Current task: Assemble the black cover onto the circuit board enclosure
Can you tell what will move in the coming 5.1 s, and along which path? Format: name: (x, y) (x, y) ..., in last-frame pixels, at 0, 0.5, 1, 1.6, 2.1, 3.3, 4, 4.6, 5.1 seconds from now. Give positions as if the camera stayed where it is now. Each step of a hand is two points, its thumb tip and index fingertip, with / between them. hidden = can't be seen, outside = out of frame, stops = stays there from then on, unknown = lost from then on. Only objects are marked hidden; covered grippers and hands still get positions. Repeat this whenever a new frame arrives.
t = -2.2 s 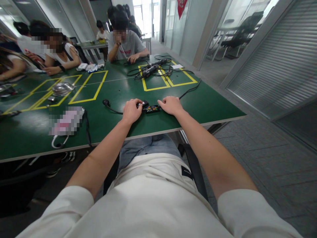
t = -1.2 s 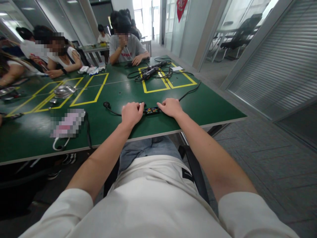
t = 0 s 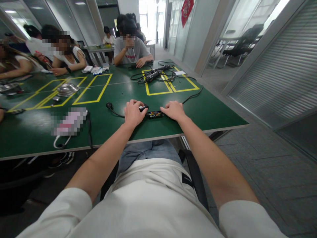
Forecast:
black plastic cover with white label: (143, 108) (155, 111) (155, 111) (143, 108) (143, 108) (155, 112) (144, 108) stops
left hand: (145, 109)/(143, 107) (154, 115)/(158, 110) (153, 113)/(156, 109) (147, 110)/(143, 117) (146, 110)/(143, 114) (154, 117)/(157, 112) (146, 109)/(142, 115) (147, 109)/(143, 116) (146, 109)/(143, 108)

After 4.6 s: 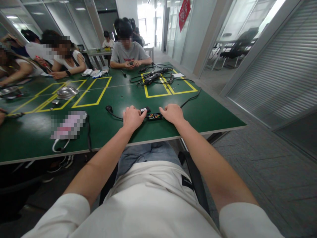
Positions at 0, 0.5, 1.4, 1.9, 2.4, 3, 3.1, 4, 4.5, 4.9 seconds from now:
black plastic cover with white label: (143, 110) (144, 110) (154, 114) (154, 111) (145, 111) (143, 111) (143, 111) (145, 111) (154, 112) (154, 111)
left hand: (146, 111)/(142, 118) (145, 111)/(142, 110) (153, 118)/(155, 114) (149, 114)/(153, 110) (144, 111)/(142, 115) (147, 111)/(142, 118) (148, 111)/(143, 118) (148, 112)/(147, 112) (151, 115)/(155, 112) (150, 115)/(154, 112)

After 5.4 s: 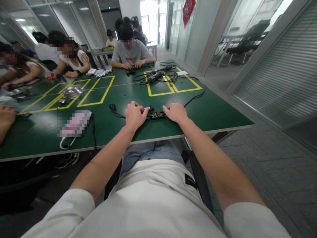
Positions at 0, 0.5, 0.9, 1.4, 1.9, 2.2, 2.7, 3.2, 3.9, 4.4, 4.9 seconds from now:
black plastic cover with white label: (148, 108) (147, 108) (148, 109) (156, 113) (147, 109) (146, 109) (146, 109) (151, 105) (157, 113) (146, 108) (146, 108)
left hand: (147, 108)/(144, 113) (149, 110)/(145, 116) (148, 111)/(147, 109) (155, 116)/(158, 113) (144, 110)/(146, 108) (148, 110)/(144, 117) (148, 110)/(146, 109) (150, 107)/(152, 103) (158, 116)/(161, 113) (146, 108)/(145, 109) (148, 108)/(145, 116)

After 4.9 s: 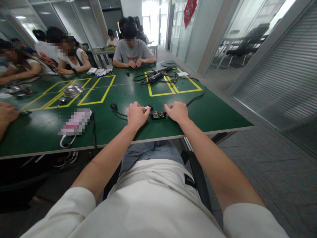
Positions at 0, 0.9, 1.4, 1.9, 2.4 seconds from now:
black plastic cover with white label: (147, 108) (158, 112) (158, 114) (146, 108) (146, 109)
left hand: (149, 108)/(145, 116) (156, 116)/(160, 113) (156, 116)/(160, 112) (145, 109)/(146, 110) (148, 108)/(145, 116)

